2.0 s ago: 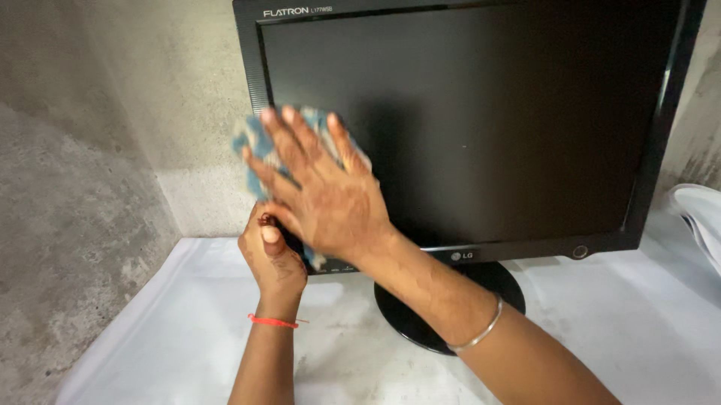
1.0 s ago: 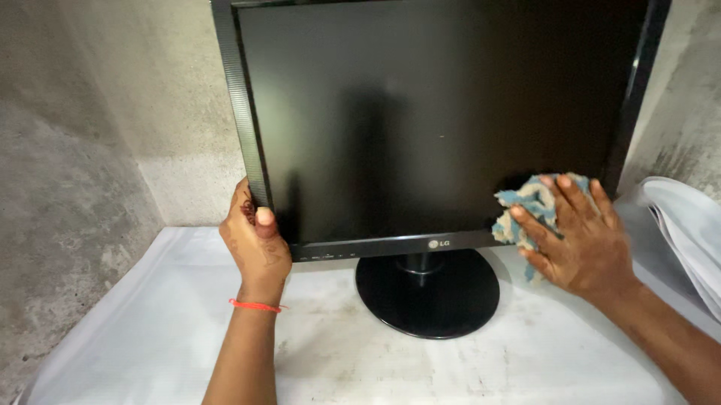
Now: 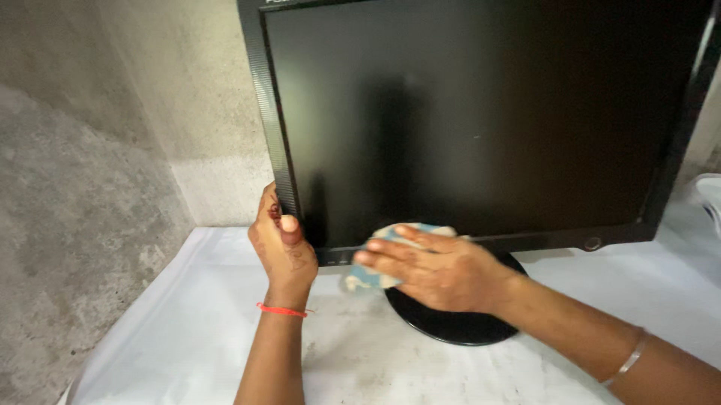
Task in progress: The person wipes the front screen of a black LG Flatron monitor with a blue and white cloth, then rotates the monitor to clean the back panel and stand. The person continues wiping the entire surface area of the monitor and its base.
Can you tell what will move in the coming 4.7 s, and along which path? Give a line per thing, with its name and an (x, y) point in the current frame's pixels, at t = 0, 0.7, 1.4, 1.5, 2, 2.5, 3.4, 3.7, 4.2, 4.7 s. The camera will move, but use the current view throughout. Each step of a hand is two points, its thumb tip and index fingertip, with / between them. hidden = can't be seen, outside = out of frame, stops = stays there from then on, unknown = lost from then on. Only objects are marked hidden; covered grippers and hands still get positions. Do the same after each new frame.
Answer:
blue and white cloth: (394, 252) (517, 202) (337, 124) (355, 86) (610, 67) (628, 144) (339, 116) (355, 187) (370, 229) (538, 223)
left hand: (288, 223)/(292, 179) (303, 214)/(292, 178) (290, 219)/(287, 173) (290, 218)/(286, 171) (297, 216)/(287, 174) (302, 214)/(290, 175) (296, 218)/(291, 175) (289, 225)/(291, 177) (282, 222)/(289, 177) (286, 218)/(289, 175)
right hand: (400, 279)/(392, 270) (498, 227)/(491, 192) (312, 145)/(289, 95) (333, 102)/(323, 47) (603, 73)/(631, 22) (595, 146)/(656, 84) (284, 125)/(283, 75) (322, 199)/(299, 178) (337, 265)/(325, 259) (545, 240)/(518, 241)

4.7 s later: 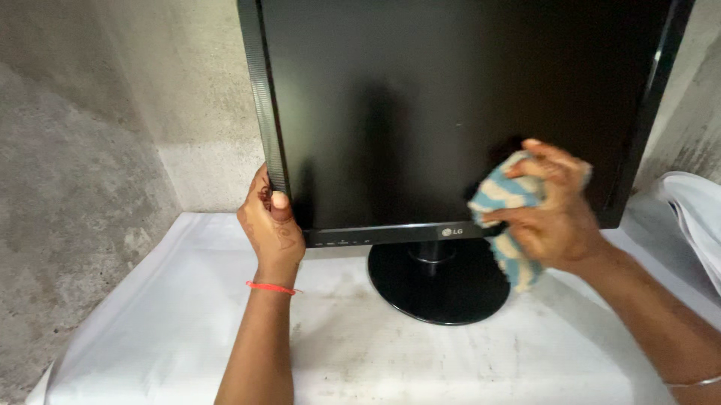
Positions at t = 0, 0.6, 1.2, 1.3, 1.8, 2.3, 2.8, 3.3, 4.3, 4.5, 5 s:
blue and white cloth: (514, 208) (506, 173) (413, 72) (473, 84) (589, 152) (381, 170) (359, 48) (605, 50) (558, 119) (591, 56) (349, 93)
left hand: (278, 193)/(281, 157) (295, 189)/(286, 159) (303, 187)/(286, 157) (305, 188)/(284, 156) (301, 185)/(286, 159) (296, 196)/(286, 156) (304, 201)/(290, 155) (304, 197)/(286, 159) (305, 193)/(285, 159) (306, 191)/(286, 158) (291, 202)/(291, 160)
right hand: (520, 224)/(495, 225) (472, 192)/(470, 156) (381, 76)/(375, 30) (453, 65)/(452, 17) (554, 168)/(571, 119) (339, 214)/(329, 159) (304, 12)/outside outside (515, 137)/(531, 88) (547, 54)/outside (293, 122)/(288, 50)

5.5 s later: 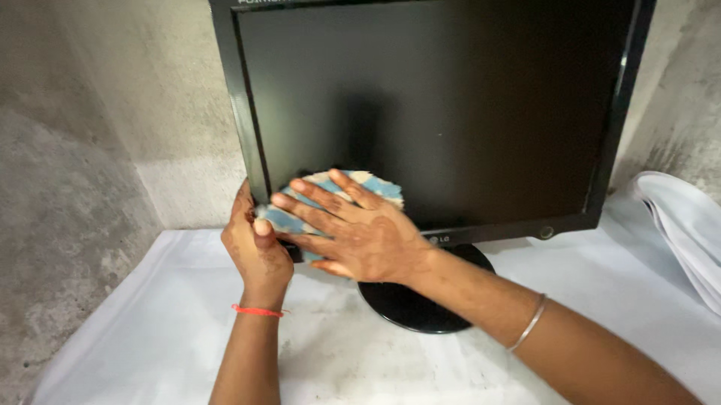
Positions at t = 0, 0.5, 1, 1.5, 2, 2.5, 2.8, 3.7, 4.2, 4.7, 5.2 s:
blue and white cloth: (332, 208) (436, 264) (412, 277) (390, 288) (477, 265) (464, 263) (457, 262) (375, 304) (352, 288) (403, 276) (432, 272)
left hand: (259, 227)/(258, 180) (320, 202)/(247, 156) (401, 250)/(370, 175) (404, 262)/(393, 194) (408, 258)/(404, 198) (403, 247)/(403, 197) (400, 249)/(404, 199) (307, 209)/(241, 167) (301, 210)/(240, 169) (291, 208)/(241, 174) (293, 206)/(245, 179)
right hand: (308, 270)/(273, 224) (429, 315)/(403, 286) (343, 280)/(348, 277) (394, 313)/(374, 279) (452, 245)/(445, 239) (440, 235)/(440, 237) (458, 271)/(448, 255) (320, 276)/(338, 260) (347, 303)/(335, 281) (401, 303)/(396, 263) (423, 312)/(433, 252)

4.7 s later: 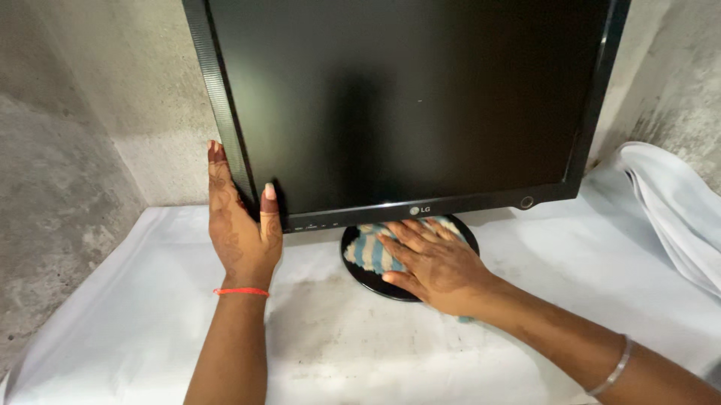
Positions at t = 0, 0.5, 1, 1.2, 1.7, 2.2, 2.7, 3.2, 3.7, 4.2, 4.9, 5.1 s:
blue and white cloth: (389, 250) (418, 246) (464, 240) (461, 243) (399, 270) (356, 182) (466, 150) (321, 168) (274, 147) (479, 19) (359, 139) (384, 67)
black LG monitor: (412, 96) (414, 94) (412, 96) (412, 96) (409, 95) (409, 94) (412, 93) (411, 95) (418, 90) (413, 82) (404, 79) (413, 85)
left hand: (270, 180)/(216, 145) (273, 179)/(222, 151) (287, 187)/(228, 149) (282, 190)/(229, 152) (262, 187)/(231, 155) (250, 183)/(237, 159) (248, 188)/(236, 158) (248, 189)/(236, 157) (245, 188)/(237, 163) (250, 193)/(236, 158) (228, 147)/(236, 166) (231, 151)/(235, 169)
right hand: (387, 276)/(383, 238) (408, 285)/(420, 227) (425, 251)/(442, 226) (425, 249)/(446, 226) (406, 319)/(389, 284) (342, 238)/(348, 171) (449, 204)/(453, 146) (333, 214)/(324, 155) (265, 230)/(239, 151) (445, 47)/outside (372, 171)/(347, 149) (370, 114)/(360, 92)

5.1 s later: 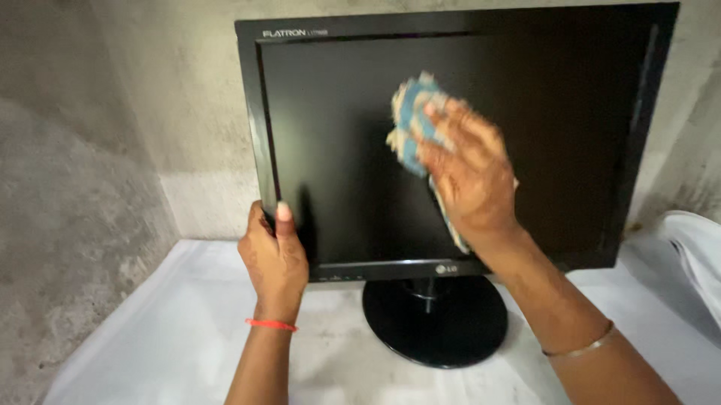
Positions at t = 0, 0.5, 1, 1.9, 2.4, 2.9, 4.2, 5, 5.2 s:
blue and white cloth: (428, 135) (402, 176) (396, 226) (384, 198) (422, 226) (426, 219) (569, 107) (602, 144) (575, 100)
left hand: (285, 198)/(280, 212) (292, 203)/(287, 206) (296, 204)/(289, 204) (295, 204)/(289, 203) (295, 207)/(289, 207) (294, 208)/(288, 207) (297, 216)/(285, 201) (309, 213)/(286, 208) (310, 217)/(285, 204)
right hand: (411, 173)/(406, 155) (401, 206)/(397, 192) (400, 234)/(396, 230) (384, 237)/(369, 214) (426, 248)/(415, 231) (424, 249)/(411, 237) (535, 48)/(570, 24) (552, 183)/(605, 121) (517, 130)/(572, 61)

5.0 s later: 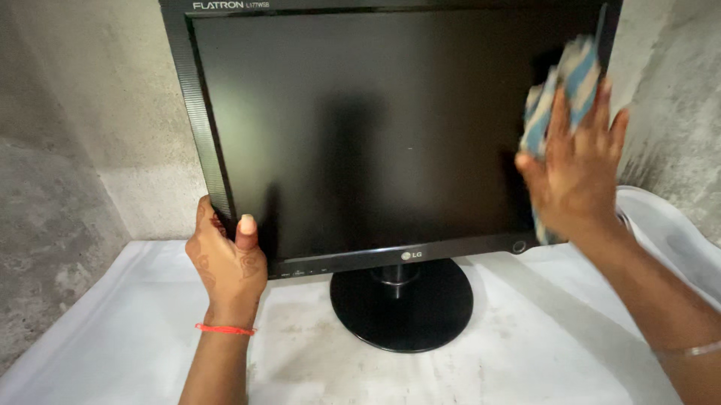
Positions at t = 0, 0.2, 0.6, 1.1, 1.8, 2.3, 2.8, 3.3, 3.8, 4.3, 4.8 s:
blue and white cloth: (561, 118) (532, 72) (321, 173) (330, 53) (292, 260) (485, 216) (303, 223) (277, 196) (446, 114) (301, 67) (556, 77)
left hand: (252, 210)/(234, 205) (251, 215)/(232, 200) (247, 214)/(235, 205) (241, 221)/(232, 198) (180, 249)/(234, 196) (214, 243)/(231, 192) (233, 240)/(230, 193) (230, 239)/(230, 196) (241, 236)/(232, 197) (241, 239)/(234, 195) (243, 232)/(231, 197)
right hand: (513, 161)/(563, 94) (476, 107)/(528, 30) (319, 237)/(298, 168) (286, 84)/outside (297, 308)/(261, 268) (482, 268)/(455, 230) (309, 289)/(267, 233) (277, 254)/(243, 203) (410, 165)/(433, 97) (293, 109)/(276, 45) (527, 94)/(558, 36)

